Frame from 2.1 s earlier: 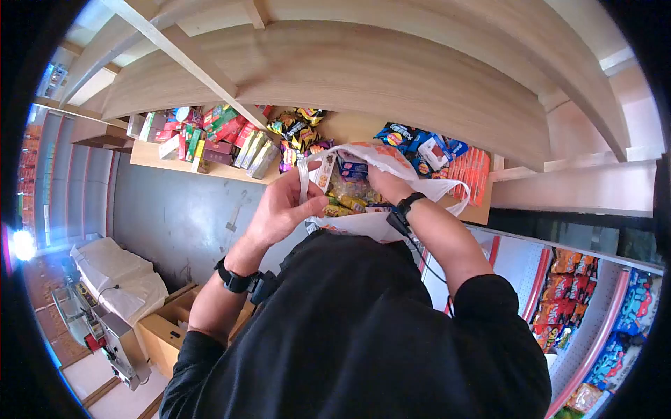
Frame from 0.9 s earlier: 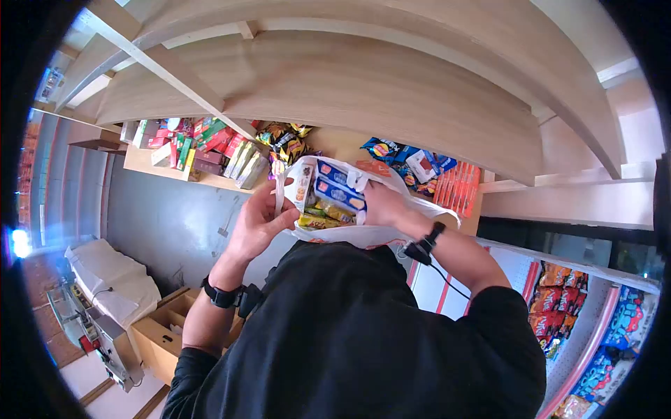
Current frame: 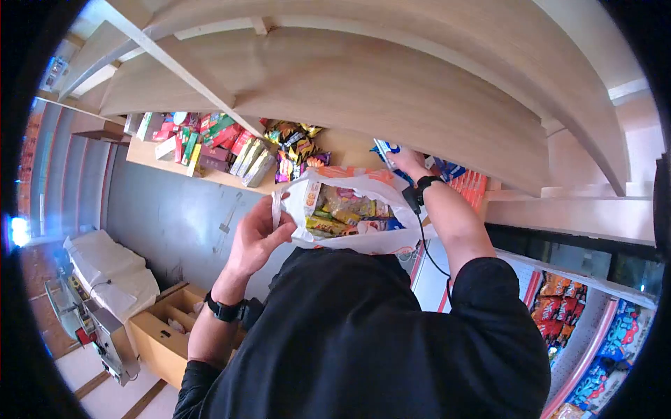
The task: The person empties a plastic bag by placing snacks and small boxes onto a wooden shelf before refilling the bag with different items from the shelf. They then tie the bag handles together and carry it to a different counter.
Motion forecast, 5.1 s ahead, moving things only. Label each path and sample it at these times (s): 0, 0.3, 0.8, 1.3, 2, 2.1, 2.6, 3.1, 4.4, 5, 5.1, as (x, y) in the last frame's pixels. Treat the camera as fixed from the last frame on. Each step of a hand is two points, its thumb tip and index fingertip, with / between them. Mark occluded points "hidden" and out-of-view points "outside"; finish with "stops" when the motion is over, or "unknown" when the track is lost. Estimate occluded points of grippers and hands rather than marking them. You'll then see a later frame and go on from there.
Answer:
white plastic bag with orange print: (348, 209) (341, 212) (344, 216) (338, 218) (348, 215) (350, 213) (357, 216) (372, 212) (356, 210) (345, 217) (346, 216)
blue and white snack packs: (385, 153) (357, 151) stops
cookie box with round picture: (310, 196) (307, 199) (307, 192) (409, 190) (391, 153) stops
clear pack of snacks: (342, 201) (337, 203) (334, 204) (331, 205) (341, 202) (339, 200) (364, 218) (468, 235) (445, 205) stops
pair of blue and white biscuit boxes: (380, 224) (370, 229) (364, 230) (357, 231) hidden hidden hidden hidden hidden (355, 236) (360, 237)
bunch of yellow snack packs: (329, 222) (320, 224) (315, 232) (306, 226) (317, 227) (321, 229) (323, 226) (351, 221) (328, 218) (323, 217) (322, 218)
left hand: (293, 226)/(288, 197) (291, 223)/(283, 183) (295, 232)/(296, 197) (283, 219)/(281, 186) (297, 228)/(290, 195) (299, 229)/(293, 194) (295, 229)/(290, 192) (292, 223)/(288, 188) (301, 235)/(298, 192) (292, 246)/(290, 205) (293, 253)/(289, 209)
right hand: (386, 155)/(400, 141) (370, 169)/(373, 158) (307, 192)/(316, 186) (426, 187)/(419, 184) (341, 222)/(345, 203) (334, 223)/(348, 199) (372, 224)/(365, 208) (457, 237)/(469, 231) (338, 221)/(344, 201) (365, 241)/(368, 237) (370, 242)/(373, 233)

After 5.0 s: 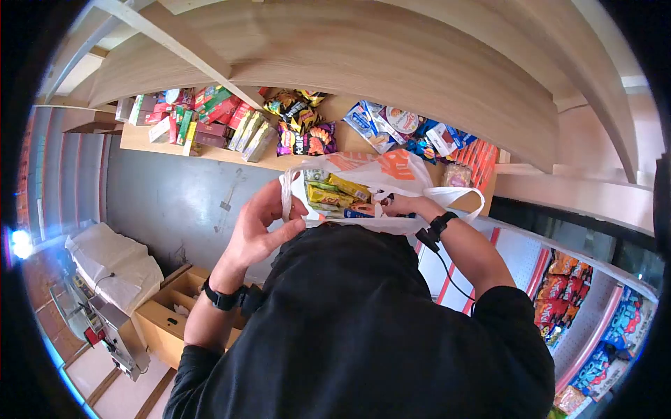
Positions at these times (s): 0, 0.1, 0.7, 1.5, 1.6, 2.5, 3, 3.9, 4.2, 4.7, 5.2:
white plastic bag with orange print: (362, 191) (362, 189) (365, 191) (364, 198) (363, 200) (353, 187) (346, 187) (342, 194) (352, 191) (357, 192) (350, 179)
pair of blue and white biscuit boxes: (365, 209) (370, 210) (361, 210) (412, 161) (399, 145) (351, 123) stops
bunch of yellow snack packs: (337, 192) (335, 192) (337, 191) (343, 198) (343, 198) (334, 192) (337, 192) (402, 184) (472, 166) (386, 117) (392, 121)
left hand: (304, 225)/(299, 180) (305, 233)/(298, 184) (308, 239)/(303, 190) (295, 241)/(294, 207) (296, 248)/(297, 217) (310, 250)/(309, 194) (308, 260)/(307, 208) (303, 244)/(294, 186) (308, 233)/(296, 174) (313, 245)/(305, 187) (301, 199)/(293, 143)
right hand: (375, 214)/(377, 209) (380, 215)/(383, 205) (372, 212)/(382, 204) (419, 164)/(416, 155) (405, 140)/(400, 143) (356, 193)/(357, 184) (351, 202)/(354, 187) (419, 211)/(420, 178) (472, 189)/(476, 177) (399, 132)/(402, 112) (376, 200)/(374, 189)

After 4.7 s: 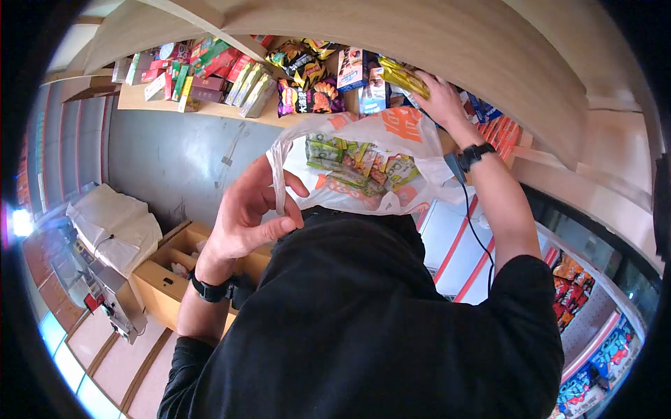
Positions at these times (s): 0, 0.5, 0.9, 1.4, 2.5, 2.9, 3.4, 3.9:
white plastic bag with orange print: (359, 163) (349, 147) (357, 150) (367, 153) (394, 163) (395, 160) (369, 161) (244, 279)
white box with chocolate picture: hidden hidden hidden (414, 158) (496, 147) (483, 136) stops
left hand: (297, 227)/(294, 152) (280, 172)/(282, 98) (288, 167)/(298, 100) (295, 174)/(303, 108) (289, 179)/(283, 103) (291, 208)/(283, 133) (288, 210)/(295, 149) (316, 348)/(293, 317)
right hand: (416, 95)/(422, 74) (383, 168)/(383, 155) (395, 159)/(394, 153) (415, 152)/(426, 132) (505, 151)/(499, 147) (498, 151)/(494, 151) (466, 193)/(466, 198) (315, 330)/(326, 320)

